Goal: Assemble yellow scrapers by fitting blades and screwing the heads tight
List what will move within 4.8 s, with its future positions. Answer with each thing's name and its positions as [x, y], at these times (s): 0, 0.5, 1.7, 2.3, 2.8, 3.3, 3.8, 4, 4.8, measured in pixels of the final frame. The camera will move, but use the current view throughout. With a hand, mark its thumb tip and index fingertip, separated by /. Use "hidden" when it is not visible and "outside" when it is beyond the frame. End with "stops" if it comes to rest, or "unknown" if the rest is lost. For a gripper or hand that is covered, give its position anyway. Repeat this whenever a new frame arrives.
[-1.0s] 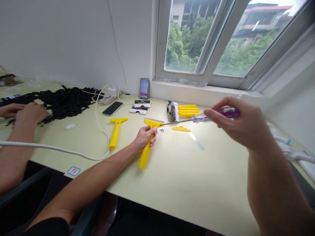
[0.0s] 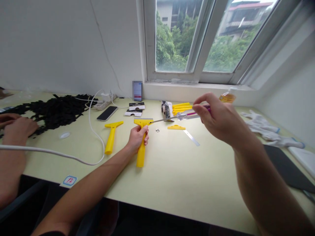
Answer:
purple-handled screwdriver: [182, 116] [181, 116] [176, 117] [175, 116] [173, 117] [173, 116] [195, 113] [196, 121] [193, 125]
right hand: [194, 110]/[194, 103] [193, 110]/[192, 101] [185, 114]/[185, 104] [183, 116]/[185, 97] [181, 117]/[182, 105] [180, 118]/[181, 102] [206, 108]/[202, 109] [212, 118]/[207, 116] [160, 134]/[155, 130]

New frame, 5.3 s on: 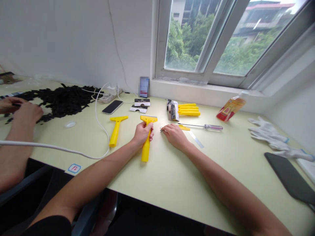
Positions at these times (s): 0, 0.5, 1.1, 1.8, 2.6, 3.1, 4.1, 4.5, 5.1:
yellow scraper with blade: [147, 138] [147, 137] [148, 134] [150, 134] [152, 134] [153, 133] [152, 133] [152, 133] [152, 123]
left hand: [156, 122]/[151, 127] [150, 119]/[154, 128] [150, 121]/[152, 123] [160, 127]/[160, 122] [162, 129]/[163, 126] [162, 130]/[165, 127] [160, 130]/[164, 124] [160, 130]/[164, 125] [152, 125]/[155, 121]
right hand: [164, 131]/[161, 131] [161, 132]/[158, 134] [161, 132]/[159, 129] [165, 122]/[166, 119] [163, 124]/[165, 117] [165, 124]/[164, 116] [163, 122]/[163, 115] [164, 122]/[166, 115] [158, 134]/[156, 135]

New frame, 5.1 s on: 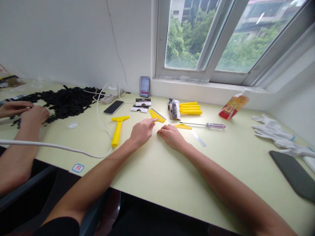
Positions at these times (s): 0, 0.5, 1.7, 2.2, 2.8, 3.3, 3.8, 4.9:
yellow scraper with blade: [153, 123] [155, 122] [155, 138] [153, 135] stops
purple-handled screwdriver: [203, 125] [203, 125] [203, 125] [203, 125] [217, 113] [205, 112] stops
left hand: [153, 124]/[157, 120] [155, 125]/[160, 121] [163, 127]/[165, 122] [160, 124]/[158, 120] stops
right hand: [160, 133]/[158, 134] [164, 132]/[161, 133] [169, 120]/[171, 117] [204, 123]/[200, 119] [231, 111]/[227, 108] [220, 112]/[214, 107] [219, 111]/[215, 107] [217, 101]/[216, 109]

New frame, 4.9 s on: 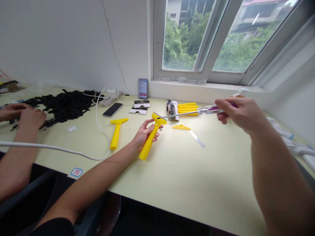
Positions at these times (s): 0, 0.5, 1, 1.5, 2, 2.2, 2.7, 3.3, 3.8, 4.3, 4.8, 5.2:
purple-handled screwdriver: [199, 111] [192, 113] [191, 111] [187, 112] [186, 115] [186, 115] [189, 113] [187, 113] [185, 113] [184, 113] [186, 114] [190, 112]
right hand: [213, 102]/[213, 110] [207, 110]/[207, 106] [205, 109]/[206, 99] [201, 111]/[202, 99] [198, 115]/[200, 101] [199, 114]/[201, 101] [202, 109]/[204, 101] [199, 111]/[200, 102] [199, 111]/[200, 103] [197, 112]/[199, 105] [199, 111]/[199, 108] [206, 102]/[207, 109]

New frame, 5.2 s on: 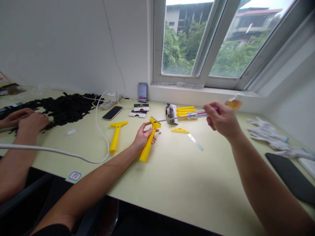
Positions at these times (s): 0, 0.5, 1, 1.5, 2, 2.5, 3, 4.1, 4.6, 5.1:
yellow scraper with blade: [150, 139] [145, 134] [147, 136] [158, 131] [179, 118] [195, 104] [224, 94] [180, 120] [181, 113] [184, 136]
purple-handled screwdriver: [188, 116] [203, 116] [200, 127] [200, 131] stops
black and white card sleeve: [141, 108] [141, 108] [141, 108] [141, 108] [141, 108] [148, 109] [203, 85] [184, 106] [181, 101] [172, 117]
left hand: [155, 127]/[152, 123] [148, 123]/[144, 117] [152, 126]/[149, 120] [164, 133]/[160, 131] [152, 111]/[145, 105] [152, 118]/[146, 100] [181, 117]/[183, 84] [192, 125]/[191, 89] [192, 115]/[189, 86] [180, 114]/[179, 113]
right hand: [203, 106]/[204, 113] [216, 109]/[213, 109] [215, 130]/[210, 126] [183, 123]/[179, 115] [189, 117]/[190, 116] [209, 105]/[211, 104] [245, 96]/[246, 94] [196, 106]/[196, 102] [187, 111]/[194, 99] [184, 117]/[182, 113]

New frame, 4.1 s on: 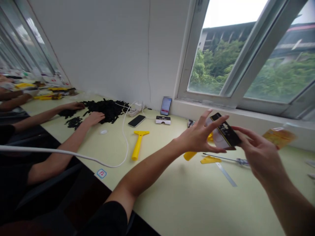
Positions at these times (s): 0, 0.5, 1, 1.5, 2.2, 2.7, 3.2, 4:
yellow scraper with blade: [208, 141] [210, 134] [213, 161] [212, 131] [216, 137] [216, 140] stops
black and white card sleeve: [224, 131] [216, 125] [207, 139] [201, 126] [201, 136] stops
left hand: [223, 150]/[226, 112] [225, 139]/[225, 109] [210, 135]/[208, 133] [196, 122]/[196, 118] [197, 139]/[195, 135] [193, 135]/[193, 130] [157, 128]/[152, 123] unknown
right hand: [231, 130]/[229, 125] [219, 134]/[228, 121] [215, 140]/[212, 134] [233, 133]/[233, 131] unknown

